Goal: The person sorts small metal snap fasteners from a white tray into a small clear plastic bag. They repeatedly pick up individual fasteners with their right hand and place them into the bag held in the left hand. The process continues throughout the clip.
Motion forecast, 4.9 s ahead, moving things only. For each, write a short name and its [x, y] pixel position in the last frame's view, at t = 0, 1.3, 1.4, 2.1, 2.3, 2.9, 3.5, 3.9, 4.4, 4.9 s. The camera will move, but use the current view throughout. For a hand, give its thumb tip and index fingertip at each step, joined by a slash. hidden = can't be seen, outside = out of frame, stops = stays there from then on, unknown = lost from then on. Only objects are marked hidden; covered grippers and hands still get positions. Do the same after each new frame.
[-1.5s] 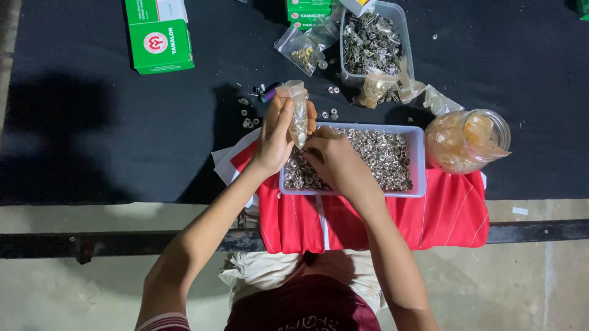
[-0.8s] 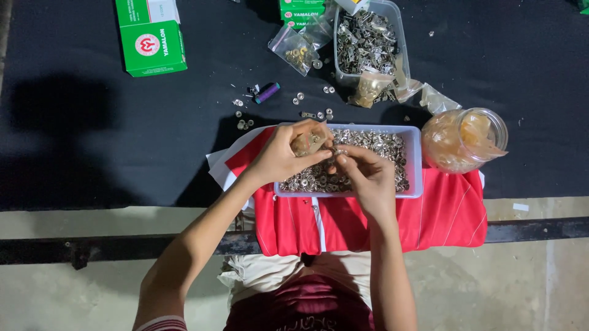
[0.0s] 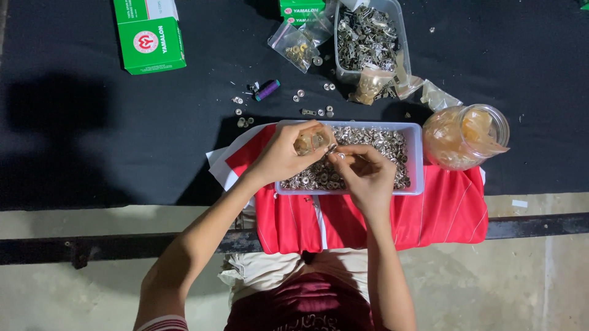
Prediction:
small clear plastic bag: [311, 141] [313, 140] [316, 144] [317, 145] [310, 138] [321, 136] [309, 129] [307, 129] [316, 131] [316, 142]
silver snap fastener: hidden hidden hidden hidden hidden hidden hidden hidden [351, 144] [338, 149]
left hand: [331, 148]/[333, 141] [339, 153]/[335, 136] [341, 157]/[336, 141] [340, 164]/[336, 141] [339, 154]/[329, 143] [331, 144]/[328, 132] [321, 130]/[326, 125] [307, 123]/[321, 122] [319, 133]/[333, 119] [337, 150]/[342, 130]
right hand: [330, 158]/[340, 149] [347, 155]/[350, 152] [346, 157]/[351, 153] [347, 157]/[339, 138] [362, 154]/[372, 139] [351, 154]/[352, 141] [358, 150]/[350, 136] [343, 159]/[347, 142] [352, 154]/[354, 143] [336, 156]/[341, 142]

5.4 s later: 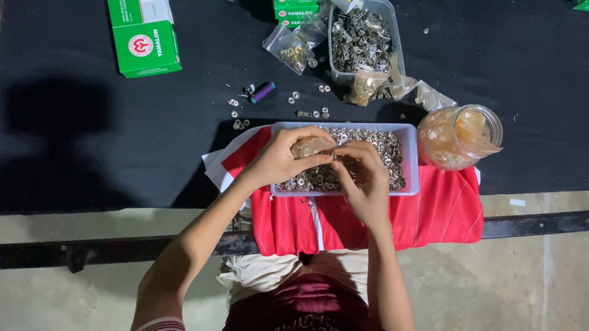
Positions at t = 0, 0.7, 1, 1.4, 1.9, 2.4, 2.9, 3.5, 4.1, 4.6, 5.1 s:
small clear plastic bag: [312, 147] [309, 148] [313, 148] [316, 144] [309, 128] [301, 124] [292, 124] [296, 122] [298, 122] stops
left hand: [333, 160]/[337, 140] [329, 161]/[335, 144] [330, 158]/[340, 146] [330, 152]/[339, 131] [317, 128]/[325, 117] [303, 120]/[312, 106] [285, 114]/[296, 102] [287, 116]/[301, 98] [290, 117]/[301, 100] [293, 118]/[305, 100] [294, 120]/[306, 103]
right hand: [334, 162]/[336, 150] [336, 162]/[337, 156] [346, 158]/[348, 155] [354, 153]/[350, 141] [315, 170]/[328, 144] [334, 172]/[336, 156] [303, 175]/[298, 156] [355, 161]/[353, 150] [308, 176]/[306, 169] [308, 182]/[302, 169] [308, 172]/[305, 162]

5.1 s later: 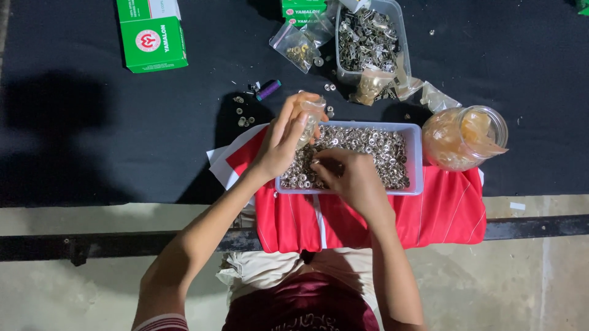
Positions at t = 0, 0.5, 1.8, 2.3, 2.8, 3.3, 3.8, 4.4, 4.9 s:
small clear plastic bag: [310, 120] [314, 138] [317, 136] [326, 145] [311, 129] [294, 124] [307, 120] [305, 122] [305, 127]
silver snap fastener: [315, 161] [338, 146] [337, 145] [358, 145] hidden hidden hidden hidden hidden
left hand: [304, 116]/[315, 99] [336, 154]/[343, 124] [336, 147]/[343, 124] [337, 152]/[349, 130] [331, 139]/[334, 115] [279, 107]/[303, 92] [312, 121]/[310, 82] [308, 117]/[311, 91] [320, 131]/[322, 117]
right hand: [314, 169]/[312, 159] [329, 152]/[326, 144] [337, 151]/[341, 144] [357, 149]/[363, 144] [354, 147]/[351, 142] [302, 178]/[299, 172] [304, 179]/[293, 169] [313, 166]/[312, 158] [310, 179]/[306, 171]

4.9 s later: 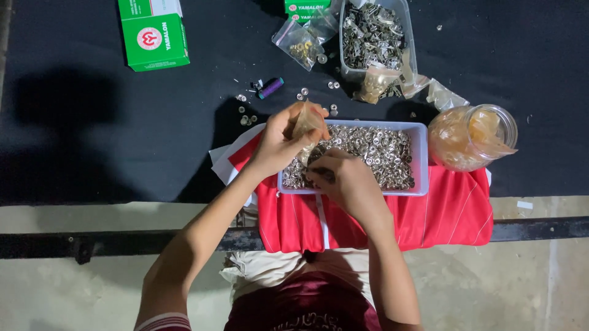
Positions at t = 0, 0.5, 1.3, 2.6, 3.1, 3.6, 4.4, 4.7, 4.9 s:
small clear plastic bag: [308, 127] [311, 128] [336, 152] [296, 114] [298, 122] [304, 118] [296, 116] [296, 113] [308, 120]
silver snap fastener: [322, 155] [332, 153] [359, 148] hidden hidden hidden hidden hidden hidden
silver snap fastener: hidden hidden hidden hidden hidden hidden [306, 157] [324, 147] [337, 140]
left hand: [324, 131]/[325, 117] [325, 128]/[326, 113] [344, 166]/[356, 135] [275, 97]/[305, 86] [305, 112]/[317, 102] [309, 112]/[319, 103] [290, 105]/[306, 97] [295, 110]/[305, 97] [328, 139]/[319, 110]
right hand: [313, 179]/[308, 171] [328, 161]/[334, 146] [358, 152]/[364, 147] [304, 175]/[310, 150] [297, 179]/[294, 158] [329, 167]/[324, 160] [311, 168]/[311, 157] [310, 152]/[312, 142] [334, 148]/[339, 138]

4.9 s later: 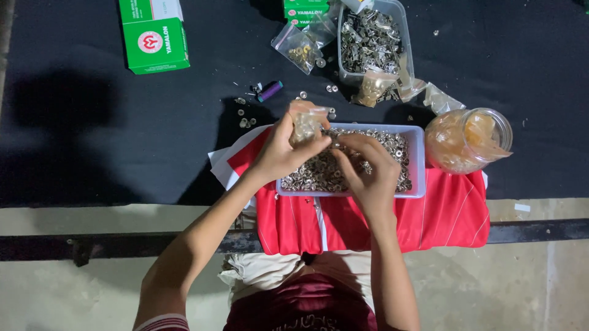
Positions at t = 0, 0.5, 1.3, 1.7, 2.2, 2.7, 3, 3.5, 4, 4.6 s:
small clear plastic bag: [306, 124] [317, 137] [326, 146] [325, 150] [309, 124] [311, 126] [310, 125] [322, 138] stops
silver snap fastener: [335, 143] [332, 148] [358, 147] hidden hidden hidden hidden hidden hidden hidden
left hand: [325, 142]/[317, 114] [334, 150]/[331, 126] [333, 146]/[345, 139] [341, 162]/[348, 140] [302, 116]/[317, 106] [305, 118]/[316, 107] [311, 122]/[319, 106] [330, 144]/[332, 130] [327, 145]/[326, 134] [331, 139]/[335, 124]
right hand: [332, 152]/[336, 141] [335, 155]/[339, 145] [362, 149]/[364, 146] [351, 154]/[352, 140] [314, 170]/[320, 149] [323, 164]/[318, 155] [333, 160]/[330, 149] [332, 158]/[334, 140] [327, 163]/[330, 145] [338, 153]/[333, 140]

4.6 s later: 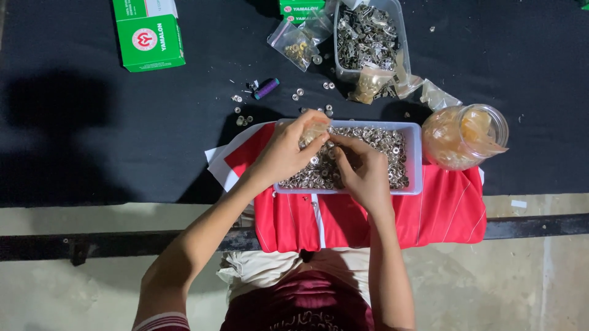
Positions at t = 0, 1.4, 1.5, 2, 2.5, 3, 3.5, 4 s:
small clear plastic bag: [314, 134] [313, 129] [313, 132] [321, 148] [303, 124] [305, 125] [298, 124] [306, 122]
left hand: [327, 135]/[331, 121] [325, 132]/[330, 115] [329, 137]/[332, 116] [335, 161]/[340, 132] [292, 112]/[308, 107] [299, 117]/[311, 106] [289, 118]/[308, 99] [302, 118]/[313, 95]
right hand: [334, 150]/[329, 137] [343, 144]/[340, 145] [345, 145]/[341, 146] [343, 148]/[341, 142] [331, 154]/[331, 145] [317, 159]/[315, 149] [313, 163]/[311, 147] [324, 155]/[325, 144]

